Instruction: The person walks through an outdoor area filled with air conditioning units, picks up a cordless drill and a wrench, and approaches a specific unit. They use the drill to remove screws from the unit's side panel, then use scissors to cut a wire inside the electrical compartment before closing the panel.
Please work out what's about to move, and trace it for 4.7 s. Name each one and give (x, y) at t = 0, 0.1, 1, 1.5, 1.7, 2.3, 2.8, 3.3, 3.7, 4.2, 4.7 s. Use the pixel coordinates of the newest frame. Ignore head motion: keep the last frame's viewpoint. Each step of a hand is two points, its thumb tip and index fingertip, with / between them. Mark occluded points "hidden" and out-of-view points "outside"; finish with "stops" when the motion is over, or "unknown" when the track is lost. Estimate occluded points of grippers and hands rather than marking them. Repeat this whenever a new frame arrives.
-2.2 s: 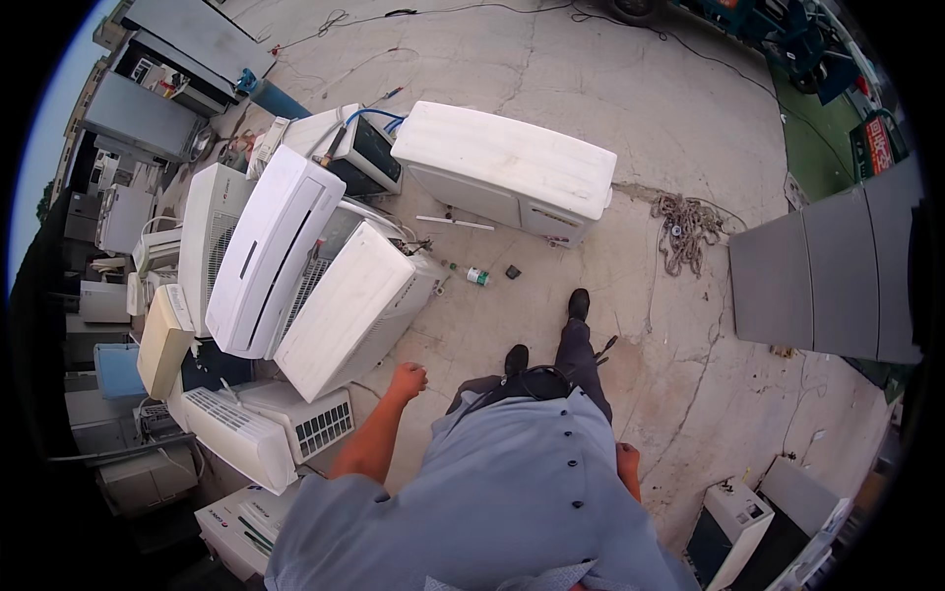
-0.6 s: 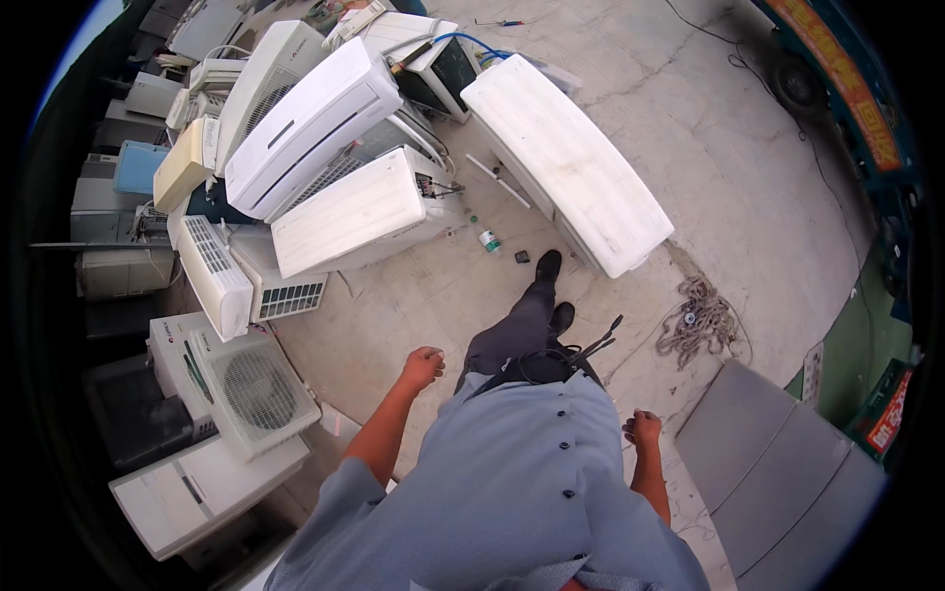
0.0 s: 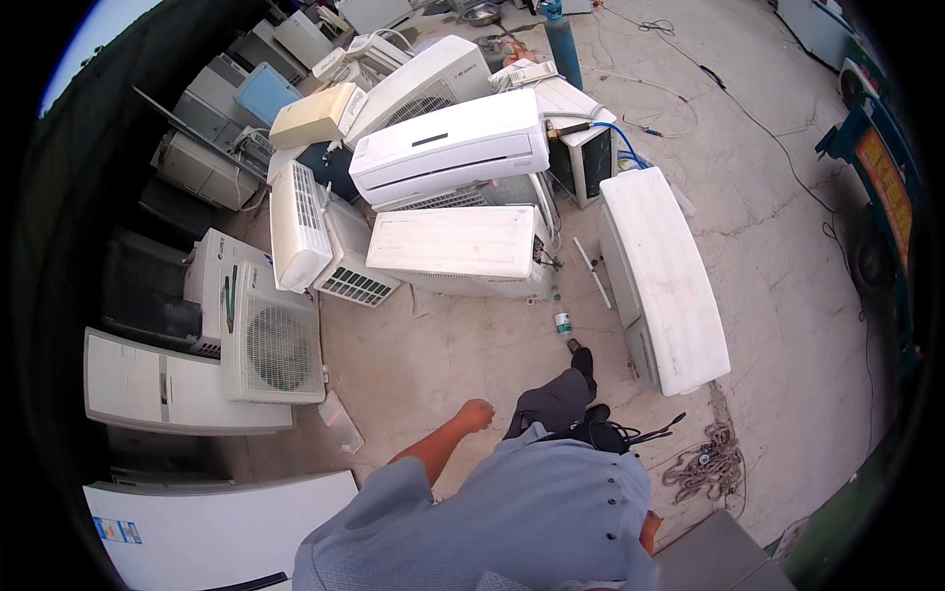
left hand: (494, 410)/(492, 414) (491, 420)/(489, 423) (497, 402)/(497, 406) (499, 390)/(498, 393) (495, 401)/(494, 403) stops
right hand: (643, 504)/(639, 508) (643, 507)/(639, 511) (654, 474)/(653, 477) (644, 501)/(648, 496) (652, 495)/(652, 496) (644, 502)/(643, 504) (631, 513)/(632, 513) (641, 498)/(638, 502) (638, 503)/(635, 508) stops

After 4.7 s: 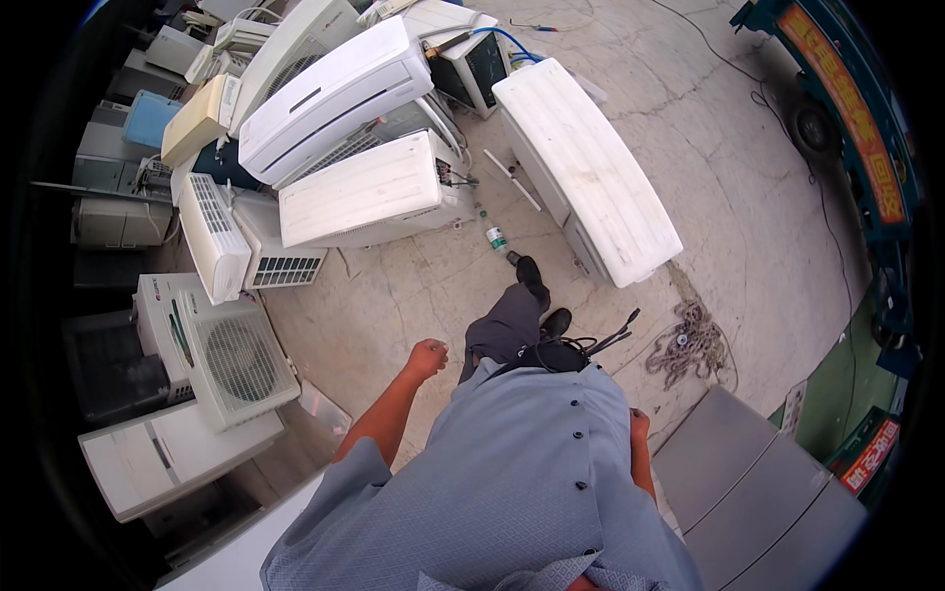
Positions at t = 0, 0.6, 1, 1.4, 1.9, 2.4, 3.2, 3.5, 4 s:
white air conditioner cover panel: (360, 189) (360, 189) (360, 189) (360, 189) (369, 185) (356, 170) (307, 148) (300, 150) (290, 155)
left hand: (446, 346)/(446, 349) (443, 349)/(443, 351) (445, 355)/(445, 356) (443, 350)/(440, 343) (438, 219)/(444, 212) (414, 209)/(417, 208) (341, 188)/(332, 184) (332, 195)/(321, 191) (313, 192)/(304, 188)
right hand: (626, 405)/(623, 412) (621, 405)/(620, 412) (625, 404)/(624, 410) (618, 403)/(615, 410) (558, 492)/(556, 494) (521, 447)/(518, 450) (557, 430)/(555, 435) (584, 401)/(587, 407) (573, 367)/(573, 371)

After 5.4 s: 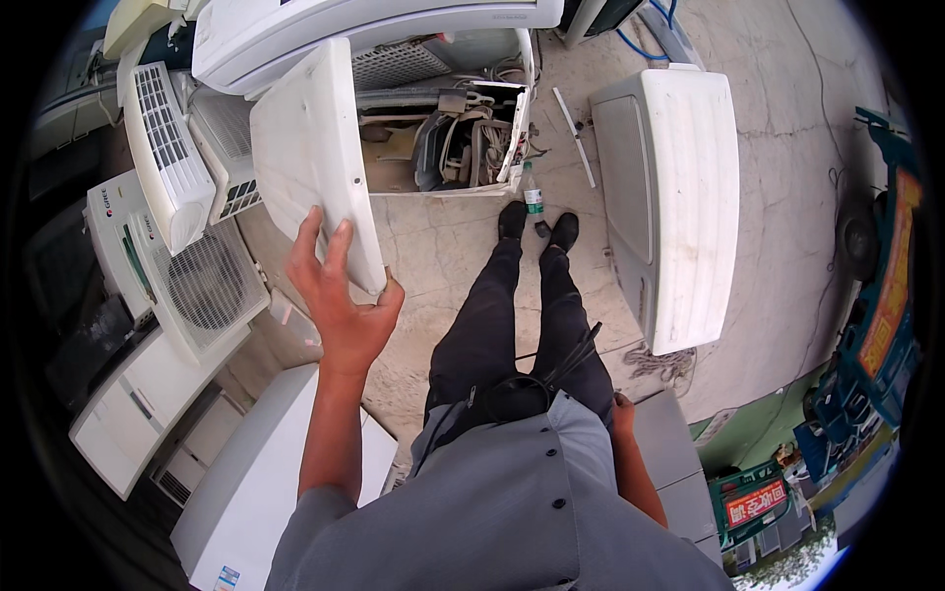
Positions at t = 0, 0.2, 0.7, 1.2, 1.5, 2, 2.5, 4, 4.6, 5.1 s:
white air conditioner cover panel: (313, 155) (312, 161) (301, 156) (288, 177) (313, 177) (348, 193) (359, 247) (374, 254) (366, 255) (376, 252)
white outdoor air conditioner body with exposed wiring: (431, 142) (431, 142) (431, 142) (431, 142) (414, 147) (476, 151) (505, 179) (445, 201) stops
left hand: (378, 277)/(350, 223) (369, 284)/(333, 226) (370, 272)/(317, 218) (344, 303)/(294, 238) (357, 295)/(312, 231) (365, 297)/(330, 241) (366, 349)/(332, 312) (407, 341)/(404, 337) (380, 342)/(389, 330) (394, 331)/(399, 315)
right hand: (609, 395)/(607, 395) (607, 399)/(605, 400) (626, 375)/(623, 378) (524, 142)/(530, 151) (508, 144)/(509, 148) (514, 124)/(516, 131) (522, 174)/(521, 179) (574, 399)/(570, 400) (575, 413)/(571, 414) (558, 424)/(554, 425)

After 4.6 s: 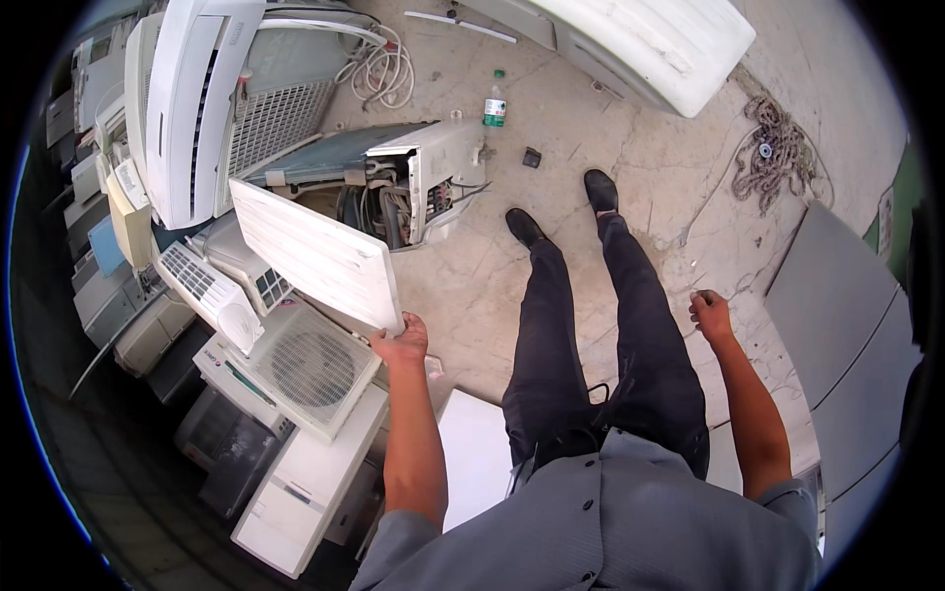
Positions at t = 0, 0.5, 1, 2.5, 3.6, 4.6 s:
white air conditioner cover panel: (317, 256) (330, 248) (336, 221) (307, 217) stops
left hand: (381, 327)/(392, 311) (398, 310)/(403, 292) (416, 278)/(425, 270) (622, 257)/(625, 258) (764, 100)/(754, 99) unknown
right hand: (693, 294)/(692, 299) (683, 323)/(682, 327) (632, 326)/(636, 326) (862, 238)/(857, 239) unknown

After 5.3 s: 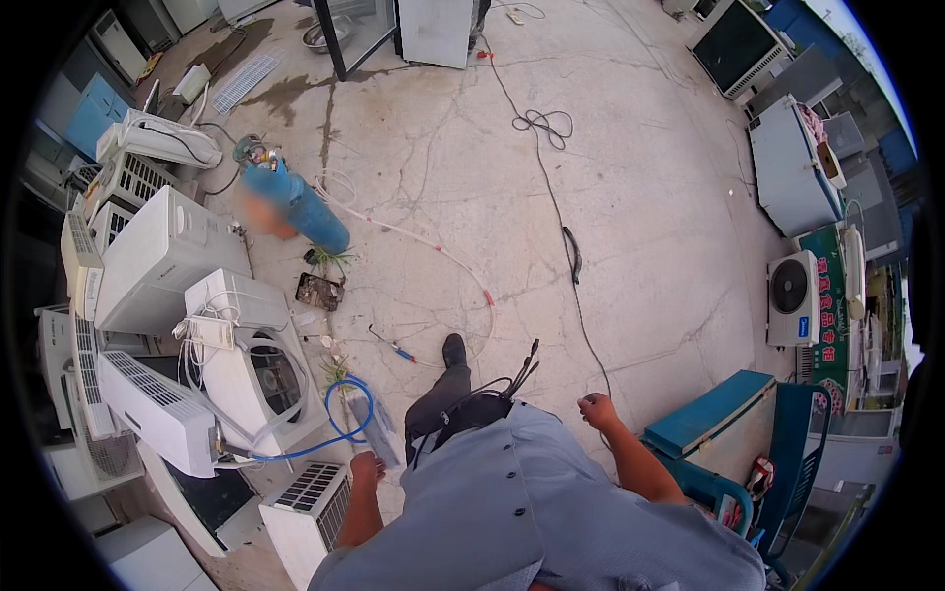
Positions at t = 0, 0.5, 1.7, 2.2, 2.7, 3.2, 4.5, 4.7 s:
left hand: (371, 454)/(374, 455) (378, 294)/(379, 295) (467, 49)/(466, 53) (492, 20)/(492, 23) (502, 2)/(503, 5) outside outside outside
right hand: (578, 402)/(580, 404) (556, 409)/(560, 416) (592, 146)/(594, 153) (603, 48)/(603, 53) (584, 8)/(585, 12) (580, 12)/(582, 15) outside outside

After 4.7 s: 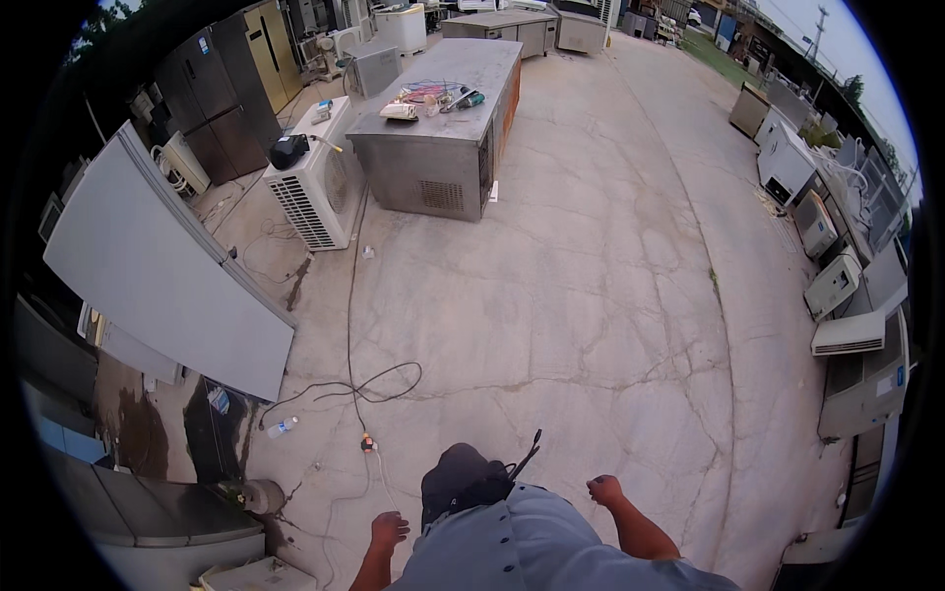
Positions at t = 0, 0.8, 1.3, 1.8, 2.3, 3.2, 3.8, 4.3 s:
teal cordless drill and silver wrench: (465, 100) (465, 100) (465, 100) (470, 113) (508, 159) (426, 373) (427, 581) outside
left hand: (397, 516)/(402, 515) (364, 278)/(365, 279) (471, 345)/(470, 355) (539, 282)/(542, 294) (626, 296)/(626, 295) (645, 396)/(641, 396) outside/(641, 590) outside
right hand: (586, 483)/(590, 486) (540, 244)/(547, 247) (482, 132)/(472, 113) (478, 125)/(471, 119) (519, 164)/(517, 159) (435, 384)/(415, 368) (473, 569)/(456, 546) outside

